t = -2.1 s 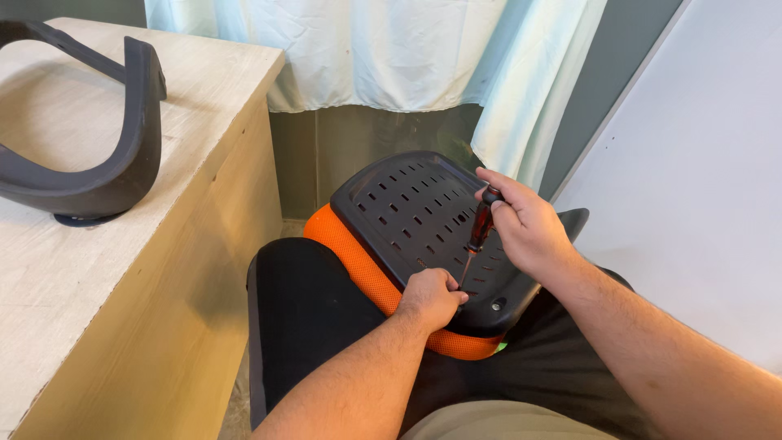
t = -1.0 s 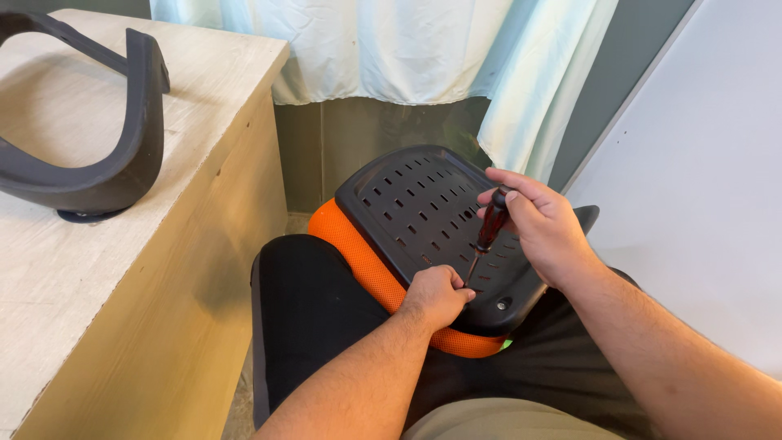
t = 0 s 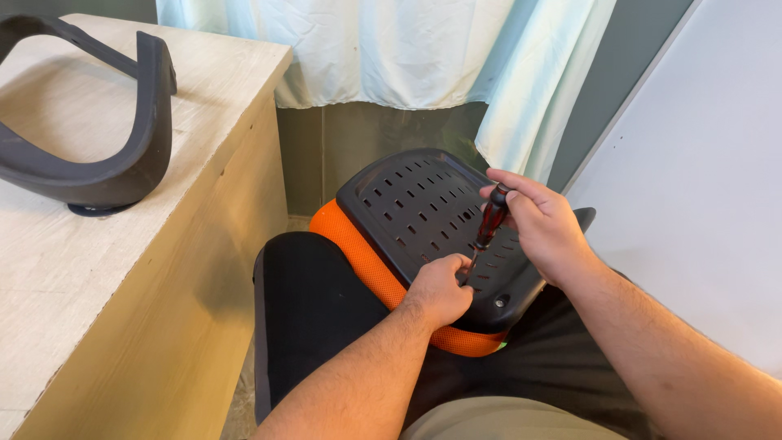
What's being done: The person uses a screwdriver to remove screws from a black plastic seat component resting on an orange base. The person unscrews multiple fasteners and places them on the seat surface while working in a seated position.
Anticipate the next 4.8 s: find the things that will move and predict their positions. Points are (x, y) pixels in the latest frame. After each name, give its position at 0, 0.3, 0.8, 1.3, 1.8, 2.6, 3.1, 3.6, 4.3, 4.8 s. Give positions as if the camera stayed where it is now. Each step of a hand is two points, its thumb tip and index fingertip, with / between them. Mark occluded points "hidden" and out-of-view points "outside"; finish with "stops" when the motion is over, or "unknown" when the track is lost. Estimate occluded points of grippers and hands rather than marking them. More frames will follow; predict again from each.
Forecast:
left hand: (469, 291)/(471, 271) (472, 289)/(461, 284) stops
right hand: (511, 193)/(491, 174) (508, 194)/(488, 173) (501, 195)/(491, 173) (500, 201)/(489, 181) (509, 196)/(493, 174) (496, 201)/(490, 178) (502, 197)/(485, 175) (498, 203)/(487, 174) (502, 198)/(491, 174) (496, 203)/(491, 179)

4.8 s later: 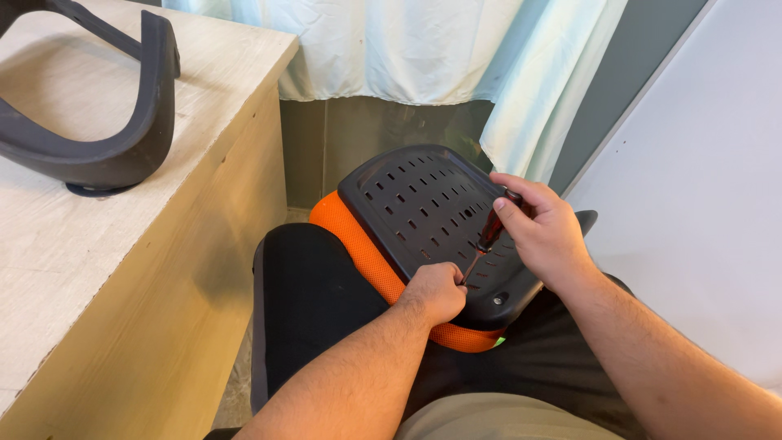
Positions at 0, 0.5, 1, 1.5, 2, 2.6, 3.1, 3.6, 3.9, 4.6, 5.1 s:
left hand: (466, 289)/(461, 286) (467, 292)/(457, 288) (471, 293)/(462, 289) (471, 293)/(461, 289) (467, 292)/(458, 292) (489, 270)/(474, 253) (484, 247)/(487, 242) (484, 252)/(487, 246) (484, 250)/(487, 244) (486, 251)/(486, 247) (477, 244)/(486, 246)
right hand: (499, 203)/(495, 178) (506, 199)/(492, 173) (498, 204)/(492, 176) (511, 199)/(494, 176) (499, 204)/(491, 173) (510, 196)/(493, 180) (527, 199)/(498, 197) (518, 196)/(495, 196) (519, 200)/(494, 193) (507, 196)/(496, 197) (517, 201)/(490, 193)

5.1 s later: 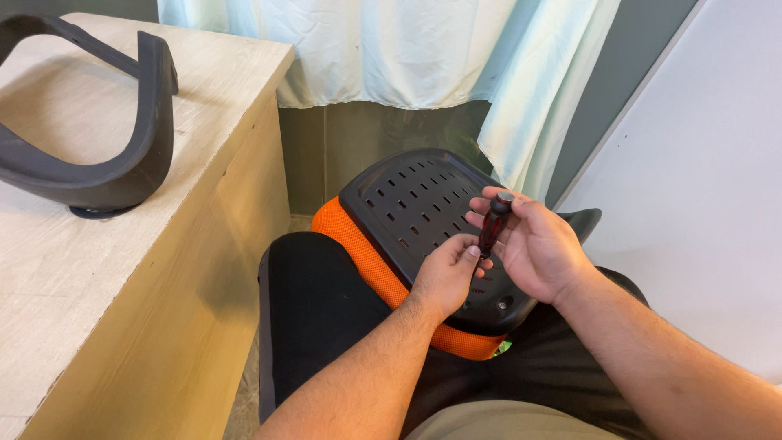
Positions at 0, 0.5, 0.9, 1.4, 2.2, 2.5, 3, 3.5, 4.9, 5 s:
left hand: (478, 246)/(488, 248) (483, 293)/(470, 284) (476, 295)/(458, 297) (475, 303)/(459, 294) (473, 299)/(461, 294) (474, 300)/(460, 294) (473, 296)/(465, 296) (473, 297)/(463, 292) (468, 296)/(459, 290) (469, 298)/(456, 298)
right hand: (517, 202)/(490, 194) (500, 200)/(501, 195) (503, 205)/(487, 181) (490, 215)/(484, 191) (499, 207)/(479, 187) (499, 208)/(483, 192) (491, 214)/(480, 191) (494, 213)/(484, 191) (494, 210)/(481, 187) (500, 205)/(482, 185)

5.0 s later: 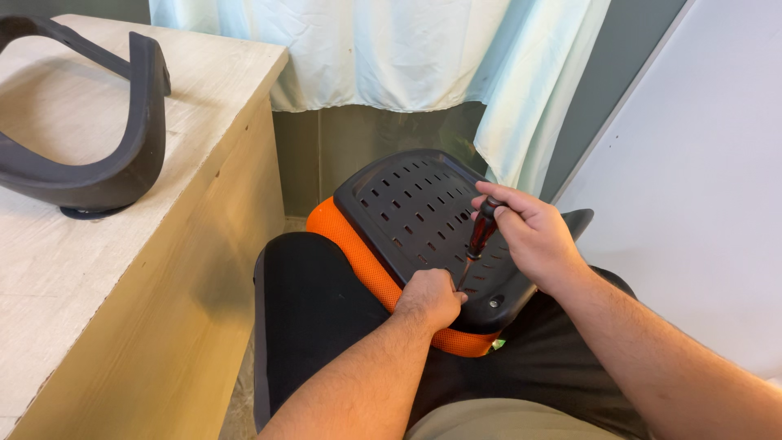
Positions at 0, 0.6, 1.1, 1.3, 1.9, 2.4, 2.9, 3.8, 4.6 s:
left hand: (465, 298)/(452, 299) (467, 302)/(449, 296) (484, 267)/(465, 242) (486, 252)/(478, 239) (485, 247)/(481, 234) (490, 244)/(490, 234) (485, 247)/(483, 229) (488, 251)/(485, 240) (485, 255)/(481, 246)
right hand: (495, 206)/(477, 186) (492, 210)/(474, 184) (480, 215)/(473, 193) (499, 211)/(476, 197) (504, 204)/(482, 204) (513, 204)/(481, 206) (510, 204)/(487, 203) (512, 206)/(486, 199) (497, 207)/(494, 201)

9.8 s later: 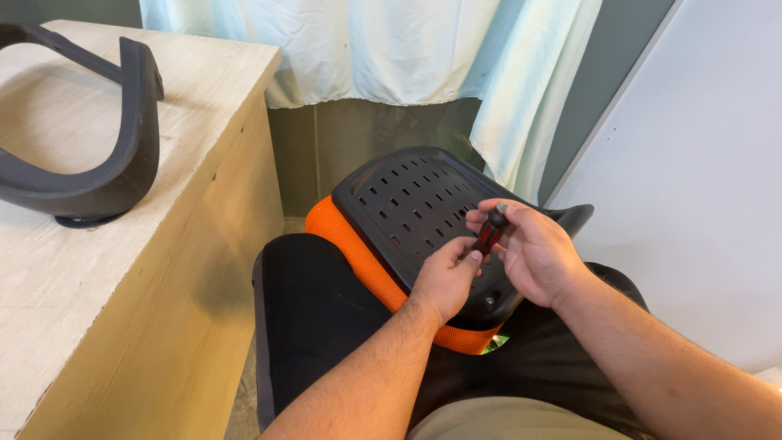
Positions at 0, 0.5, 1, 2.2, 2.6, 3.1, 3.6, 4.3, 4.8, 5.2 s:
left hand: (482, 253)/(488, 247) (485, 252)/(478, 246) (483, 252)/(474, 233) (485, 258)/(472, 241) (480, 253)/(475, 245) (487, 263)/(474, 244) (477, 254)/(477, 238) (481, 266)/(472, 252) (481, 259)/(473, 240) (482, 262)/(473, 249)
right hand: (510, 207)/(486, 207) (502, 203)/(496, 204) (499, 211)/(479, 207) (499, 206)/(484, 209) (497, 212)/(491, 207) (498, 211)/(486, 209) (497, 215)/(475, 211) (494, 211)/(490, 212) (498, 211)/(475, 209) (490, 219)/(483, 217)

